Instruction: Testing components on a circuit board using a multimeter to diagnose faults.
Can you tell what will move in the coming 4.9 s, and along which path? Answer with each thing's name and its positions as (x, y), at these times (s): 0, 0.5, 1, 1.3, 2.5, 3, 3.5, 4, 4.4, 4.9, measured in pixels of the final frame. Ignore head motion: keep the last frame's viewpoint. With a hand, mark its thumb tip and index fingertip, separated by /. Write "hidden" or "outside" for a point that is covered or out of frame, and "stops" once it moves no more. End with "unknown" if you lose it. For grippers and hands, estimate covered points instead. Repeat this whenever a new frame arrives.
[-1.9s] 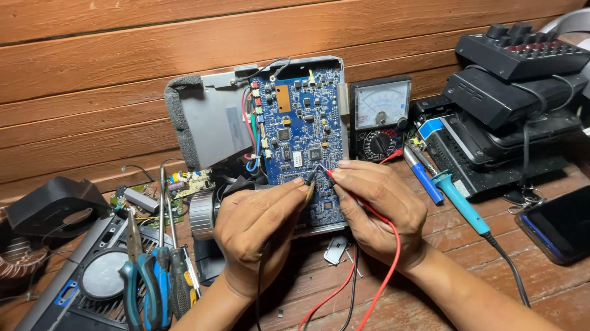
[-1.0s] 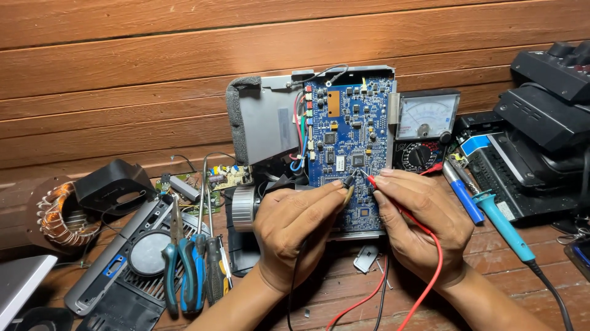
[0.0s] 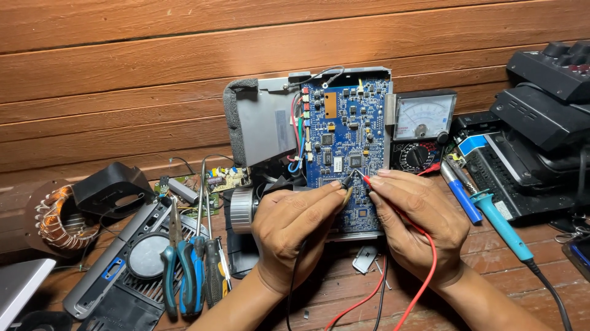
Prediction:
red multimeter probe: (387, 199) (386, 201) (400, 204) (433, 207) (413, 201) (410, 207) (411, 208) (414, 209) (418, 209) (419, 217)
black multimeter probe: (338, 194) (339, 195) (339, 194) (337, 193) (344, 199) (345, 198) (343, 201) (342, 202) (344, 201) (341, 216)
left hand: (337, 204)/(344, 197) (336, 205)/(346, 195) (336, 206)/(345, 196) (337, 204)/(343, 197) (342, 209)/(348, 202) (338, 207)/(348, 201) (342, 207)/(346, 202) (342, 205)/(346, 201) (343, 206)/(346, 202) (344, 218)/(346, 212)
right hand: (375, 192)/(373, 183) (375, 195)/(373, 185) (385, 194)/(384, 185) (417, 189)/(409, 181) (394, 192)/(391, 181) (390, 196)/(387, 188) (391, 197)/(386, 190) (394, 196)/(389, 192) (398, 194)/(393, 192) (397, 203)/(395, 203)

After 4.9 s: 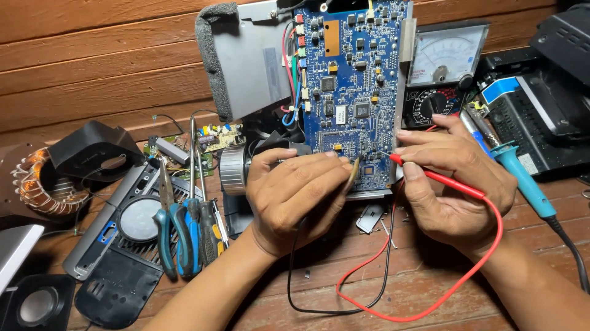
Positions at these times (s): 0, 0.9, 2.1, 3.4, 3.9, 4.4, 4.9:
red multimeter probe: (435, 176) (430, 179) (422, 175) stops
right hand: (410, 160)/(407, 160) (404, 162)/(399, 165) (397, 159)/(394, 158) stops

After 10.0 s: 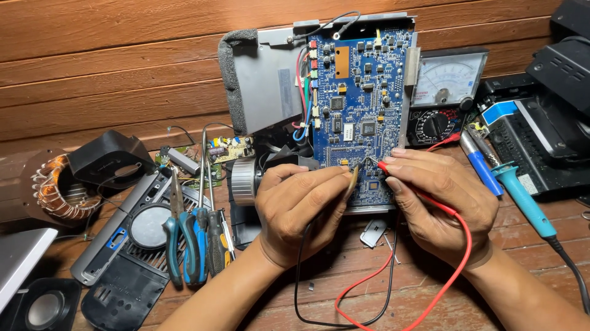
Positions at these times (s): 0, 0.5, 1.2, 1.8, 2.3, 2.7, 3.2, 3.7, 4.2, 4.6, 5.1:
red multimeter probe: (416, 189) (416, 189) (420, 187) (431, 171) (433, 163) (440, 118) (431, 124) (437, 124) (433, 117) (429, 117) (428, 122)
black multimeter probe: (346, 185) (345, 185) (345, 186) (325, 169) (316, 159) (314, 134) (320, 132) (325, 131) (335, 125) (332, 123) (317, 123)
left hand: (347, 187)/(350, 178) (348, 185)/(352, 178) (347, 184)/(350, 177) (336, 164)/(338, 155) (320, 154)/(329, 139) (331, 127)/(330, 114) (337, 124)/(338, 113) (340, 126)/(341, 116) (338, 126)/(346, 114) (335, 123)/(348, 109) (330, 120)/(335, 108)
right hand: (391, 176)/(389, 169) (392, 176)/(390, 169) (396, 177)/(394, 166) (414, 170)/(410, 150) (421, 165)/(419, 142) (425, 111)/(417, 96) (418, 119)/(409, 99) (424, 118)/(422, 103) (421, 112)/(422, 96) (416, 113)/(415, 97) (417, 116)/(409, 101)

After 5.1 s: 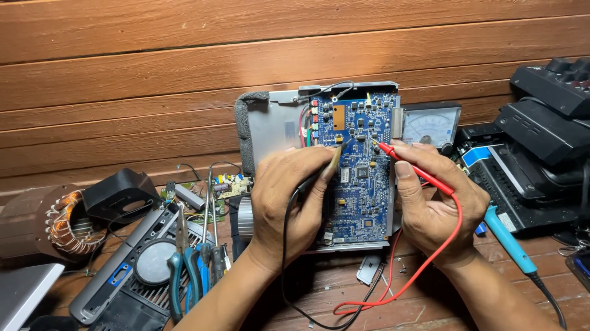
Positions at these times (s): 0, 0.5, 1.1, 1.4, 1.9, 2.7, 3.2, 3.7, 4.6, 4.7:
red multimeter probe: (414, 168) (423, 171) (422, 169) (421, 170) (421, 170) (422, 170) (422, 168) (426, 166) (421, 164) (423, 162)
black multimeter probe: (320, 169) (322, 172) (324, 173) (324, 172) (297, 163) (324, 176) (349, 178) (353, 160) (338, 146) (337, 147)
left hand: (331, 167)/(335, 157) (333, 167)/(340, 158) (335, 169)/(342, 159) (336, 168)/(341, 160) (305, 160)/(310, 146) (334, 171)/(340, 161) (344, 187)/(364, 166) (351, 164)/(367, 146) (350, 143)/(358, 132) (349, 145)/(357, 133)
right hand: (404, 163)/(398, 150) (414, 164)/(407, 154) (413, 164)/(405, 153) (413, 163)/(406, 153) (414, 163)/(406, 153) (411, 161)/(410, 151) (412, 161)/(410, 151) (417, 160)/(412, 147) (413, 158)/(408, 147) (413, 154)/(407, 144)

